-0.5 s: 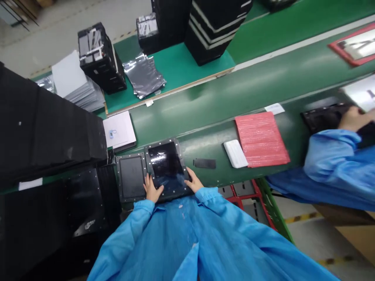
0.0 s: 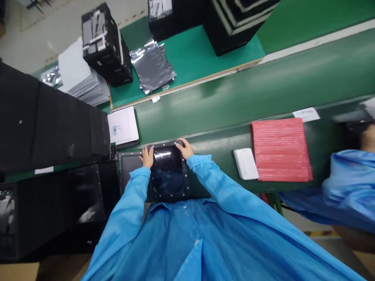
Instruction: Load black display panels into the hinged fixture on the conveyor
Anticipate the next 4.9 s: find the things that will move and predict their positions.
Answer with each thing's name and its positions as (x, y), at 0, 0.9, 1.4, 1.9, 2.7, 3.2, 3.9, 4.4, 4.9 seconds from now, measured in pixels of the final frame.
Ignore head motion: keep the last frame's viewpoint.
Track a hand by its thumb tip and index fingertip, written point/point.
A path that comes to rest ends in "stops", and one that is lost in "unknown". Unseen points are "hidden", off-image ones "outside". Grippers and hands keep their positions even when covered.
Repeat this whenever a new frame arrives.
black hinged fixture: (154, 173) (154, 173) (156, 174) (157, 178) (173, 173) (170, 175) (155, 180) hidden hidden
black hinged fixture with white scribble: (85, 195) (85, 195) (85, 195) (85, 195) (85, 195) (85, 195) (96, 196) (162, 179) (170, 174)
glossy black display panel: (168, 170) (161, 172) (161, 173) (161, 173) hidden hidden hidden hidden hidden
left hand: (151, 150)/(149, 146) (169, 200)/(174, 196) (135, 181)/(130, 175) (150, 196)/(154, 191) (165, 200)/(154, 186) (157, 201)/(157, 196) (90, 201)/(88, 198) (145, 173)/(146, 170) (189, 186)/(180, 169)
right hand: (175, 146)/(175, 143) (168, 156)/(163, 152) (177, 202)/(170, 190) (155, 186)/(162, 189) (186, 149)/(181, 141) (184, 147)/(180, 146) (107, 191)/(112, 186) (176, 179)/(177, 173) (201, 173)/(202, 164)

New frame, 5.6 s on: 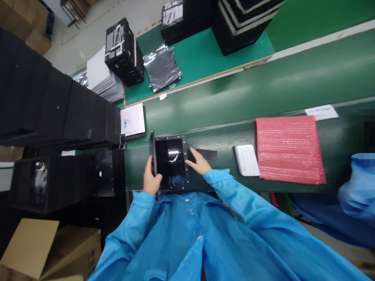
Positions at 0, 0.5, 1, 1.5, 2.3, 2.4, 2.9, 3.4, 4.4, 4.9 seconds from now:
black hinged fixture with white scribble: (169, 163) (164, 165) (164, 166) (167, 166) (160, 163) (160, 163) (160, 163) (160, 163) (172, 159) (174, 157)
glossy black display panel: (171, 162) (166, 164) (163, 165) (162, 167) (3, 202) (4, 194) (12, 185) outside hidden hidden
left hand: (160, 175)/(152, 155) (144, 174)/(144, 159) (142, 173)/(143, 159) (143, 172)/(143, 158) (19, 216)/(23, 213) (9, 207)/(11, 201) (7, 192)/outside outside (150, 138)/(157, 138) (155, 137)/(159, 136)
right hand: (184, 160)/(187, 147) (175, 175)/(176, 162) (171, 163)/(175, 157) (169, 160)/(180, 147) (149, 169)/(148, 167) (142, 172)/(144, 170) (125, 181)/(133, 177) (122, 179)/(133, 175) (193, 190)/(192, 182) (191, 185)/(192, 181)

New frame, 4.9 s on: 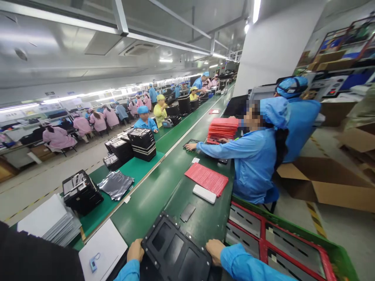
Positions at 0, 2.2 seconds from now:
black hinged fixture with white scribble: (175, 251) (166, 274)
left hand: (141, 245)/(144, 242) (144, 270)/(143, 264)

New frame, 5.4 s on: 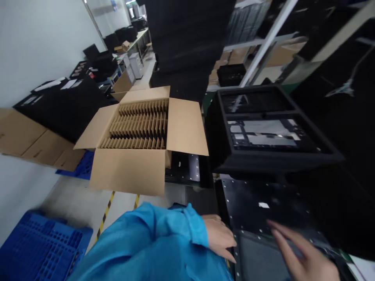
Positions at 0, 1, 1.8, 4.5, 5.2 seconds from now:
black hinged fixture with white scribble: (270, 261) (270, 261) outside outside outside
left hand: (229, 260)/(226, 249) (177, 160)/(178, 159) unknown
right hand: (269, 219)/(261, 207) (260, 193)/(256, 187) outside unknown

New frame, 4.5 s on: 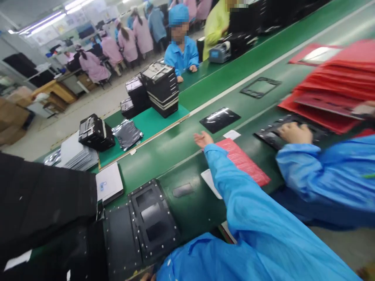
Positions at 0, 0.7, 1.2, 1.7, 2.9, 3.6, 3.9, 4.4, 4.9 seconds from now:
glossy black display panel: (220, 119) (213, 118) (173, 194) (146, 221) (153, 213) (152, 215) (156, 215) (157, 213) (157, 210)
right hand: (194, 130)/(193, 136) (208, 123)/(208, 126) (192, 215)/(195, 217) (159, 241)/(170, 238) (161, 207)/(164, 192) (152, 185)/(153, 179) (148, 193)/(145, 193) (151, 208)/(147, 201) (171, 256)/(163, 243)

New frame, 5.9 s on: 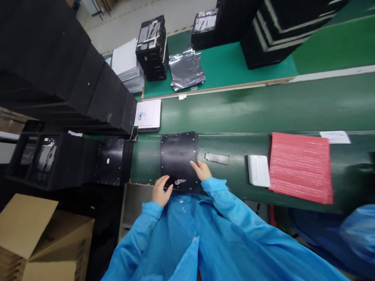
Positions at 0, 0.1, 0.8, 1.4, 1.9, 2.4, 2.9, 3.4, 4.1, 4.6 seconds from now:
black hinged fixture with white sticker: (110, 162) (110, 162) (110, 162) (110, 162) (110, 162) (122, 162) (135, 163) (182, 162) (182, 162) (178, 160)
left hand: (170, 184)/(169, 177) (169, 185)/(166, 174) (171, 165)/(162, 157) (167, 183)/(164, 176) (160, 181)/(159, 177) unknown
right hand: (189, 161)/(191, 168) (192, 161)/(195, 169) (190, 166)/(195, 157) (190, 133)/(191, 130) (191, 133)/(193, 130) (138, 167)/(141, 158) (144, 164)/(149, 158) (202, 161)/(203, 154) (206, 163)/(201, 157) (196, 162)/(198, 151)

